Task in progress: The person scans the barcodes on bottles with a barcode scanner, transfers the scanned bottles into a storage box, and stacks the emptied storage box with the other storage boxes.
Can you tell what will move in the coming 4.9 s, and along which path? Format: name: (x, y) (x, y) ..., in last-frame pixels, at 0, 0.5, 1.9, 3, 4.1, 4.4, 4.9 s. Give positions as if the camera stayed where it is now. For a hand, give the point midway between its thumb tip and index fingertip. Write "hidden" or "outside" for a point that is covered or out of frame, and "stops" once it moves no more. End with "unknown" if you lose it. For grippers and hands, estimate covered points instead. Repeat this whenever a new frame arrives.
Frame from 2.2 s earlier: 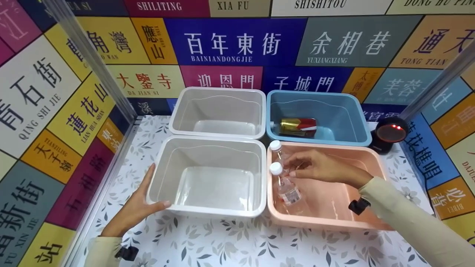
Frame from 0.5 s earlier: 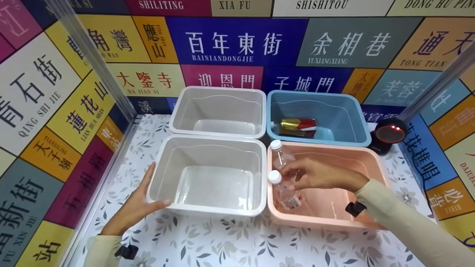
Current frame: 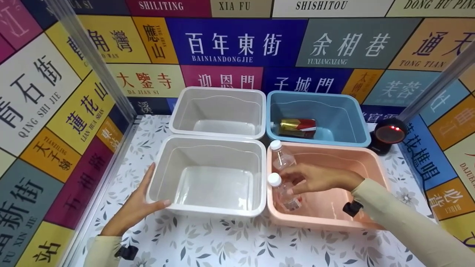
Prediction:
clear plastic bottle with white cap: (286, 197) (286, 198) (302, 192) (317, 173) (331, 164) (336, 152) (344, 144)
right hand: (285, 184) (285, 188) (304, 172) (321, 151) (335, 144) (343, 132) (354, 123)

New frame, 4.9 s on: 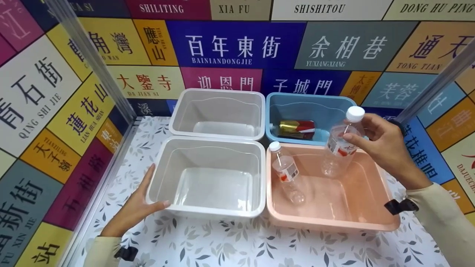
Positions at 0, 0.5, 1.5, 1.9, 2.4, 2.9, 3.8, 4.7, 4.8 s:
clear plastic bottle with white cap: (342, 145) (352, 138) (365, 132) (377, 129) (389, 125) (400, 123) (402, 125) (408, 126) (410, 126)
right hand: (351, 124) (365, 118) (385, 113) (399, 108) (419, 104) (427, 106) (423, 113) (429, 112) (432, 111)

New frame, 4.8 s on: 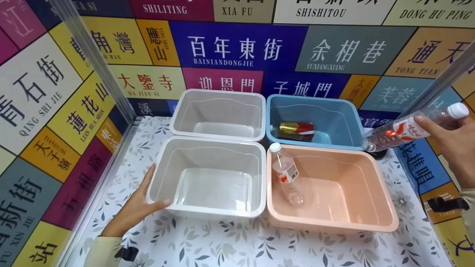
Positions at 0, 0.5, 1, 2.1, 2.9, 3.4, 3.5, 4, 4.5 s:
clear plastic bottle with white cap: (408, 129) (417, 133) (419, 141) (414, 154) (410, 159) (407, 160) (407, 160) (408, 160) (412, 159)
right hand: (430, 114) (442, 116) (444, 123) (442, 142) (430, 147) (428, 149) (426, 150) (430, 150) (439, 147)

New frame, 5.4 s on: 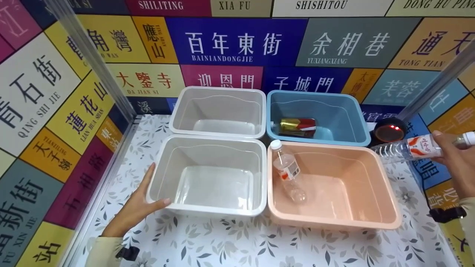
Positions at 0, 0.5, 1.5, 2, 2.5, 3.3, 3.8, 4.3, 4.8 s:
clear plastic bottle with white cap: (421, 147) (422, 141) (422, 128) (417, 126) (410, 124) (397, 122) (386, 120) (376, 120) (366, 119)
right hand: (451, 130) (452, 123) (454, 110) (444, 111) (434, 108) (419, 109) (409, 108) (397, 108) (387, 108)

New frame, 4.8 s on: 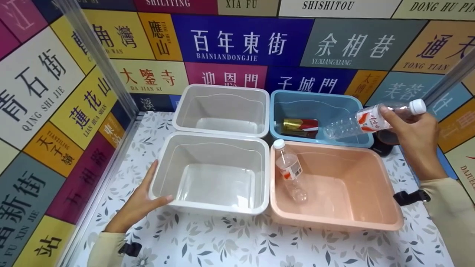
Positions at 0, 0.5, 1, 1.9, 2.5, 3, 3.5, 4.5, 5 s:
clear plastic bottle with white cap: (370, 120) (361, 121) (352, 121) (339, 121) (329, 121) (321, 122) (315, 121) (300, 120) (290, 119)
right hand: (391, 110) (381, 111) (373, 111) (359, 110) (350, 111) (342, 111) (336, 111) (319, 109) (311, 108)

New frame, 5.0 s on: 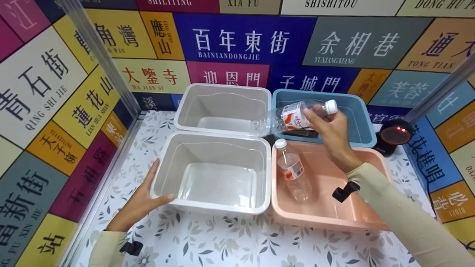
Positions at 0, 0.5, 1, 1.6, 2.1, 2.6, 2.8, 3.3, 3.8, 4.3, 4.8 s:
clear plastic bottle with white cap: (292, 119) (287, 117) (282, 117) (277, 118) (271, 119) (265, 121) (262, 120) (258, 121) (255, 123) (238, 126) (238, 126)
right hand: (313, 107) (307, 106) (300, 108) (291, 109) (285, 112) (279, 113) (277, 113) (271, 114) (266, 116) (266, 116) (269, 120)

